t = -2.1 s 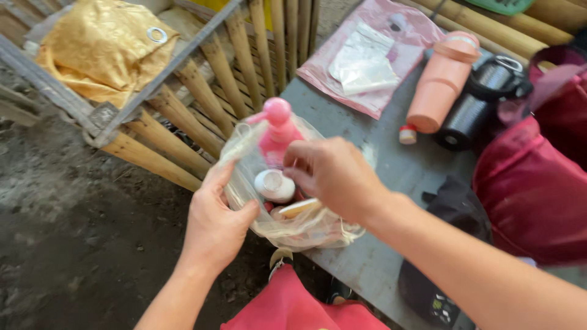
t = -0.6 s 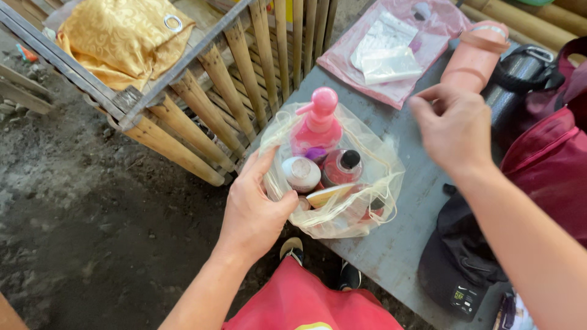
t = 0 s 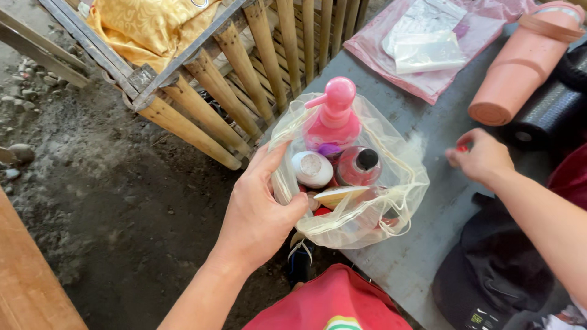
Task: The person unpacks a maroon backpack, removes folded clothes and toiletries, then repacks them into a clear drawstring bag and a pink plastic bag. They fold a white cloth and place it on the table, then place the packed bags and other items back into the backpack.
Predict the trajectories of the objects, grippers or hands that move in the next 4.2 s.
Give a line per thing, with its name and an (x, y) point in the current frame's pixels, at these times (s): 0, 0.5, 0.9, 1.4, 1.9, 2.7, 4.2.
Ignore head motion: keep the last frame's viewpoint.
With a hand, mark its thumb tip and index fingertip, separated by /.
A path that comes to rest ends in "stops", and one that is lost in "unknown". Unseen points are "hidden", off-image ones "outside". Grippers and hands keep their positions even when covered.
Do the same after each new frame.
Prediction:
sheer drawstring bag of toiletries: (347, 172) (341, 180) (311, 202) (303, 198) (327, 203) (331, 202) (327, 207)
small jar with red lid: (460, 150) (301, 203) (314, 246) (295, 258) (270, 272) (284, 264) (284, 266)
left hand: (305, 198)/(296, 138) (308, 222)/(303, 155) (285, 245)/(289, 163) (278, 239)/(278, 165) (291, 179)/(283, 135) (301, 109)/(297, 115) outside
right hand: (452, 144)/(461, 142) (319, 199)/(315, 173) (331, 244)/(331, 221) (323, 215)/(328, 208) (383, 269)/(408, 219) (473, 239)/(465, 242) outside

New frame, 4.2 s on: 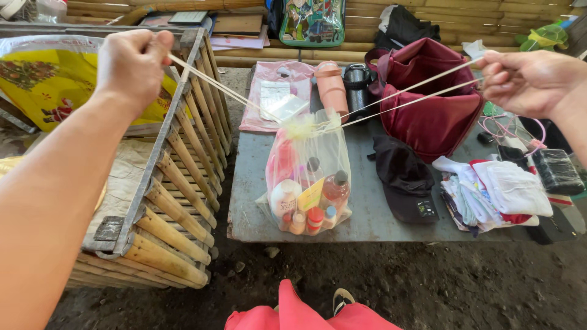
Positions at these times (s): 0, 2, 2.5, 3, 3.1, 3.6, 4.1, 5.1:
sheer drawstring bag of toiletries: (308, 179) (349, 71) (399, 38) (369, 92) (366, 96) (336, 83) (312, 82) (274, 123)
small jar with red lid: (315, 217) (359, 120) (417, 75) (401, 116) (398, 121) (372, 106) (349, 106) (285, 149)
left hand: (167, 32)/(163, 64) outside/(358, 4) outside outside/(356, 15) (375, 3)/(353, 19) outside outside (275, 81)/(279, 80)
right hand: (492, 51)/(486, 60) (379, 154)/(360, 167) (383, 76)/(353, 67) (374, 134)/(341, 132) (370, 139)/(337, 140) (343, 133)/(313, 135) (313, 132)/(284, 135) (318, 115)/(317, 102)

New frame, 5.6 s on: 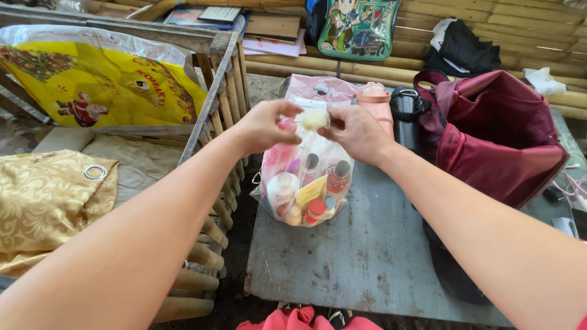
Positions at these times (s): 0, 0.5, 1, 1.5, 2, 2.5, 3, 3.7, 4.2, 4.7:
small jar with red lid: (316, 209) (315, 208) (311, 203) (323, 197) (310, 209) stops
clear packet with purple card: hidden hidden hidden (326, 118) (326, 118) (326, 118) (326, 118) (326, 118) (327, 120) (357, 90)
small clear zip bags: hidden hidden hidden (319, 140) (319, 140) (319, 140) (322, 130) (332, 145) (325, 143) (342, 98)
white flat pouch: (306, 121) (306, 121) (306, 121) (306, 121) (306, 121) (306, 121) (304, 111) (311, 112) (308, 117) (352, 143)
left hand: (302, 138)/(303, 116) (290, 125)/(289, 117) (280, 120)/(273, 125) (219, 133)/(220, 151) (192, 191)/(191, 198) (255, 110)/(259, 116) (304, 132)/(299, 131) (295, 124)/(291, 111) (309, 136)/(304, 132) (302, 145)/(288, 152)
right hand: (320, 132)/(326, 131) (328, 116)/(332, 123) (334, 118)/(335, 126) (393, 130)/(392, 141) (409, 145)/(403, 149) (330, 143)/(327, 142) (339, 125)/(341, 119) (349, 140)/(357, 131) (337, 141)/(346, 131) (384, 74)/(388, 48)

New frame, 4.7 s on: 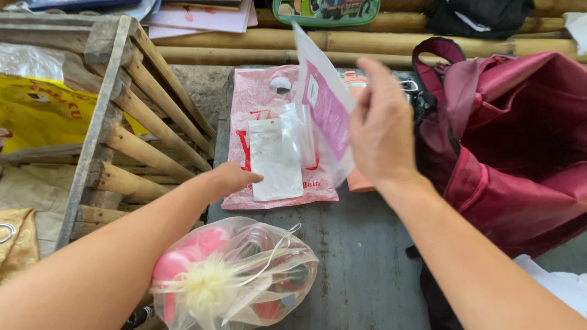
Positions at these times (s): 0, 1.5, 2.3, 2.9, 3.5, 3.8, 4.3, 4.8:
pink printed plastic bag: (275, 136) (278, 134) (416, 182) outside outside outside outside outside
clear packet with purple card: (326, 105) (399, 329) stops
small clear zip bags: (298, 136) (278, 182) stops
left hand: (260, 178)/(244, 183) (321, 175)/(318, 177) (357, 218)/(379, 217) outside outside outside outside outside
right hand: (361, 103)/(364, 59) (406, 223)/(411, 206) (491, 242)/(481, 200) outside outside outside outside outside

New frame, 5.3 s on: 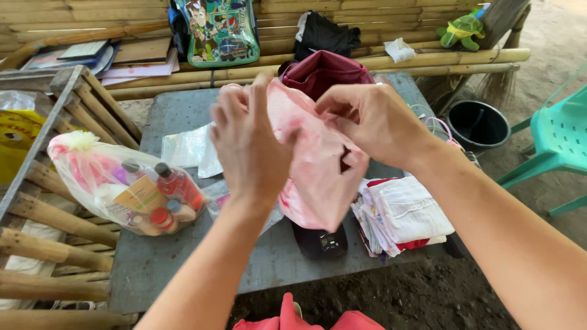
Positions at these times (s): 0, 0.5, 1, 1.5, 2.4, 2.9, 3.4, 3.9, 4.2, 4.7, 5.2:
pink printed plastic bag: (316, 156) (294, 164) (316, 164) (292, 164) (407, 152) (435, 44) (419, 92) (471, 66) (450, 72) (473, 90) (446, 156)
left hand: (298, 131)/(267, 98) (253, 149)/(244, 139) (259, 81)/(250, 91) (231, 111)/(225, 118) (358, 147)/(350, 134) (436, 84)/(396, 54) (480, 123)/(433, 109) (438, 38)/(433, 27) (430, 93)/(421, 91) (484, 70)/(508, 48) (446, 154)/(422, 124)
right hand: (329, 124)/(324, 112) (318, 112)/(315, 109) (312, 198)/(294, 178) (258, 189)/(246, 133) (356, 188)/(330, 161) (492, 89)/(455, 113) (451, 76)/(440, 81) (479, 19)/(473, 12) (462, 41)/(461, 38) (452, 51)/(453, 38) (454, 157)/(451, 147)

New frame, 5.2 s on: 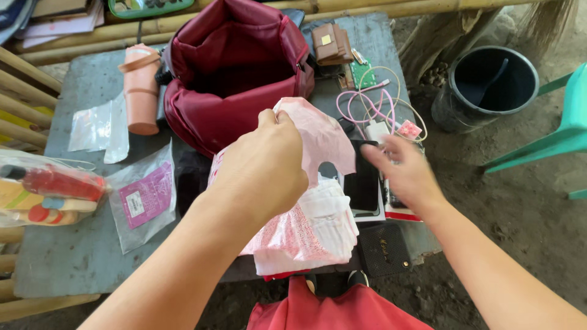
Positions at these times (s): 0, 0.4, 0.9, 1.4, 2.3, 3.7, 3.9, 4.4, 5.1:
pink printed plastic bag: (298, 179) (279, 166) (269, 168) (129, 212) (9, 213) (62, 210) (66, 208) (66, 218) (39, 218)
black plastic-wrapped power bank: (400, 174) (403, 171) (410, 151) (130, 204) hidden (69, 207) (93, 196) hidden hidden
red, white and black striped power bank: (402, 213) (402, 213) (402, 213) (402, 213) (402, 213) (402, 213) (402, 213) (398, 172) outside
left hand: (294, 177)/(274, 128) (262, 150)/(257, 99) (231, 162)/(220, 93) (70, 213)/(36, 143) outside (40, 221)/outside (55, 219)/outside (73, 218)/(34, 213) outside/(10, 195)
right hand: (368, 157)/(380, 139) (393, 189)/(405, 193) (440, 144)/(388, 136) (114, 196)/(141, 197) (150, 209)/(159, 208) (323, 127)/(321, 118) (408, 165)/(421, 164) (400, 185)/(416, 183) (77, 102)/(92, 57)

